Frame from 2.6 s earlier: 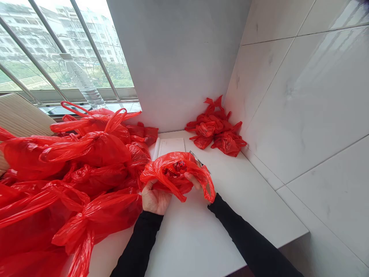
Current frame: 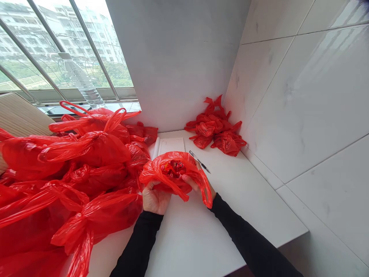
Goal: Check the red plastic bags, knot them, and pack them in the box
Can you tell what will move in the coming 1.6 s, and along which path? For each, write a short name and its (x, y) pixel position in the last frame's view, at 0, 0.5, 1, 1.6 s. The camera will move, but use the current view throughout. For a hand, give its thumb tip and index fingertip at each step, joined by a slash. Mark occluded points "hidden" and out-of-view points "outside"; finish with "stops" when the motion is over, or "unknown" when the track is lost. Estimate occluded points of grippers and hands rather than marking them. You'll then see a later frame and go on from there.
red plastic bag: (175, 174) (184, 174) (188, 172) (184, 158)
left hand: (161, 179)/(163, 167) (168, 175)/(154, 162) (178, 182)/(167, 168) (168, 141)/(172, 143)
right hand: (185, 175)/(186, 158) (197, 163)/(191, 161) (202, 163)/(198, 155) (206, 131)/(198, 139)

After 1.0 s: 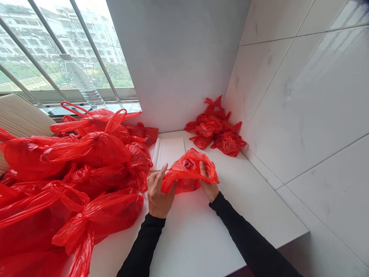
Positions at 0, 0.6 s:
red plastic bag: (188, 172) (184, 158)
left hand: (178, 182)/(167, 168) (169, 141)/(172, 143)
right hand: (202, 163)/(199, 155) (207, 132)/(198, 139)

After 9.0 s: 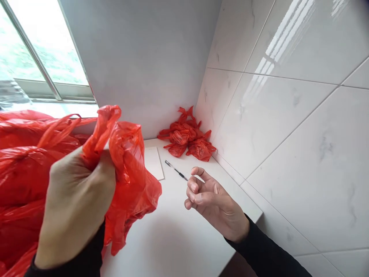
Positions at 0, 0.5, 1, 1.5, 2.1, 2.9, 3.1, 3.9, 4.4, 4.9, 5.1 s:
red plastic bag: (131, 183) (130, 181) (136, 179) (157, 177) (169, 173) (162, 187) (161, 182) (144, 181) (162, 174) (158, 188) (162, 190)
left hand: (122, 152)/(109, 175) (128, 155)/(109, 174) (132, 146)/(120, 174) (149, 144)/(142, 161) (170, 159)/(172, 149) (164, 163)/(158, 164) unknown
right hand: (196, 200)/(194, 175) (188, 181)/(186, 156) (175, 145)/(180, 130) (166, 143)/(164, 150) (170, 144)/(165, 146) (163, 153)/(158, 142) (162, 152)/(160, 147) (151, 162)/(163, 119) (165, 150)/(159, 131) (172, 146)/(163, 146) (169, 161)/(160, 160)

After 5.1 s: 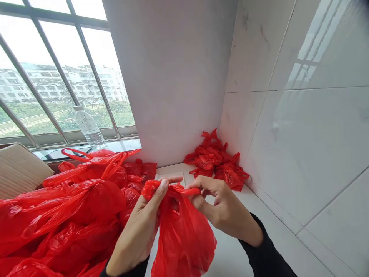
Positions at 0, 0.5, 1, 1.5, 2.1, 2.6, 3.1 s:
red plastic bag: (183, 235) (179, 212) (185, 215) (183, 219) (185, 223) (190, 220) (189, 202)
left hand: (171, 183)/(177, 180) (181, 196)/(180, 195) (165, 194)/(179, 178) (165, 192)/(171, 179) (171, 195)/(175, 191) (175, 199)/(188, 186) (156, 188)/(160, 190)
right hand: (190, 200)/(182, 197) (179, 213)/(173, 188) (181, 205)/(182, 196) (184, 195)/(185, 193) (180, 202)/(178, 203) (194, 176)/(193, 175) (213, 165)/(210, 165)

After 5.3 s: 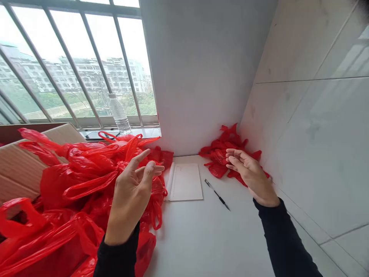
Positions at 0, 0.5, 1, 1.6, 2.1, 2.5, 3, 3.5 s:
red plastic bag: (251, 174) (252, 167) (244, 164) (214, 175) (203, 174) (218, 183) (208, 182) (207, 188)
right hand: (232, 158)/(227, 153) (247, 168)/(253, 158) (255, 150)/(249, 150) (242, 150)/(235, 150) (227, 159)/(223, 157) (225, 164)/(221, 161) (231, 158)/(227, 158) (232, 158)/(229, 159)

